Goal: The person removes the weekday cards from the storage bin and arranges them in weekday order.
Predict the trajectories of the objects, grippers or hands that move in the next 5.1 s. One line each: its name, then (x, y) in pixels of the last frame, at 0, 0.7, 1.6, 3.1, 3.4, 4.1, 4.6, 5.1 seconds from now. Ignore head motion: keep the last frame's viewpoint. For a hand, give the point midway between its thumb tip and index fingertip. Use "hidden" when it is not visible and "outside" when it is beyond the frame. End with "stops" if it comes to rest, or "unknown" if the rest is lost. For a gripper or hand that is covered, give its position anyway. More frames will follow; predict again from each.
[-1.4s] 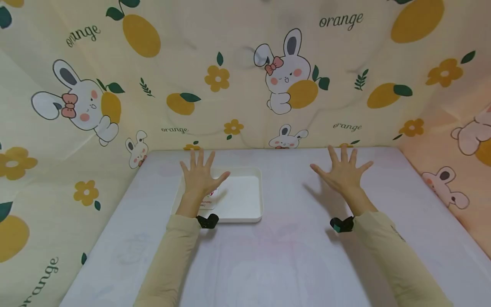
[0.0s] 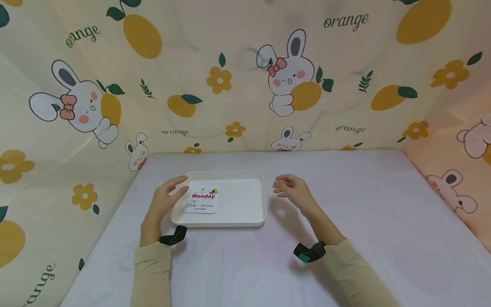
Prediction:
left hand: (192, 182) (186, 192) (189, 193) stops
right hand: (280, 181) (245, 196) (230, 198) (226, 196) (225, 195) (222, 196) (220, 197) (224, 196)

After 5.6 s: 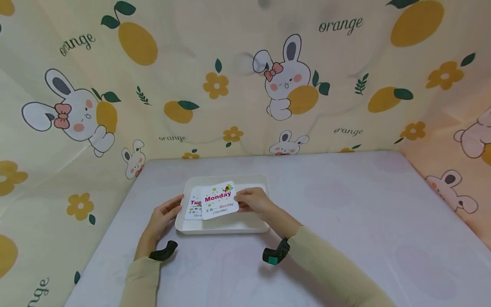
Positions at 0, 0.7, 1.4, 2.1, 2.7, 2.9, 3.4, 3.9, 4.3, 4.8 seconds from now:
Monday card: (219, 200) (242, 196) (265, 183) (282, 172) (291, 173) stops
right hand: (238, 197) (262, 194) (284, 183) (301, 174) (311, 173) (311, 173) (309, 172) (309, 171) (307, 175) (307, 176)

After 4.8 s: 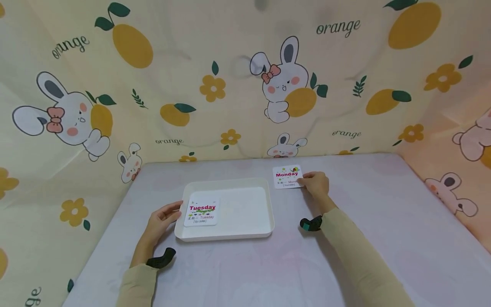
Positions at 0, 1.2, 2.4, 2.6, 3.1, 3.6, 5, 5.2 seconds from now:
right hand: (305, 179) (302, 182) (277, 193) (271, 196) (254, 205) (234, 212) (223, 211) (223, 210)

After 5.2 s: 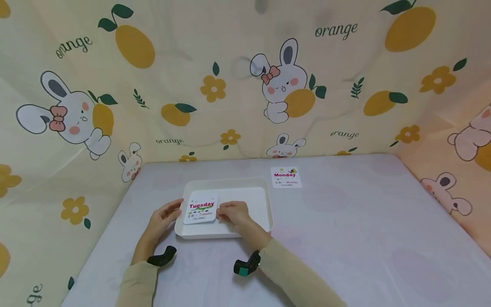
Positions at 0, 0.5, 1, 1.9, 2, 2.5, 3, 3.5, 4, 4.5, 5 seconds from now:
Tuesday card: (200, 210) (200, 209) (201, 210) (202, 209) (203, 209) (202, 209) (207, 206) (213, 202) (225, 196) (238, 188) (253, 183)
right hand: (222, 209) (219, 212) (219, 212) (220, 211) (221, 211) (220, 211) (226, 209) (235, 205) (247, 198) (261, 191) (276, 187)

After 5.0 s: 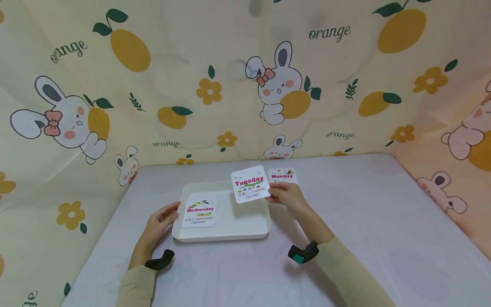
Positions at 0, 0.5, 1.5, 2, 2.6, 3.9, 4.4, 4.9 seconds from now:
Tuesday card: (250, 184) (264, 183) (288, 175) (299, 172) (312, 174) (320, 176) stops
right hand: (273, 188) (287, 187) (310, 180) (321, 178) (330, 180) (342, 182) stops

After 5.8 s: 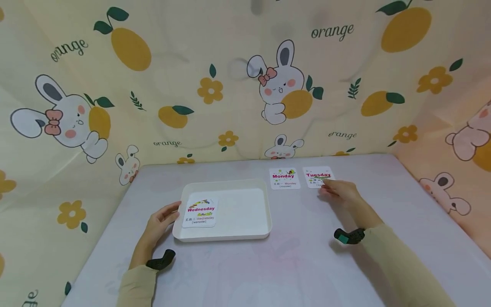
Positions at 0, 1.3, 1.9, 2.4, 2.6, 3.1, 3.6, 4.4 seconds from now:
right hand: (328, 181) (278, 201) (256, 206) (236, 209) (232, 210) (227, 212) (223, 212) (217, 212)

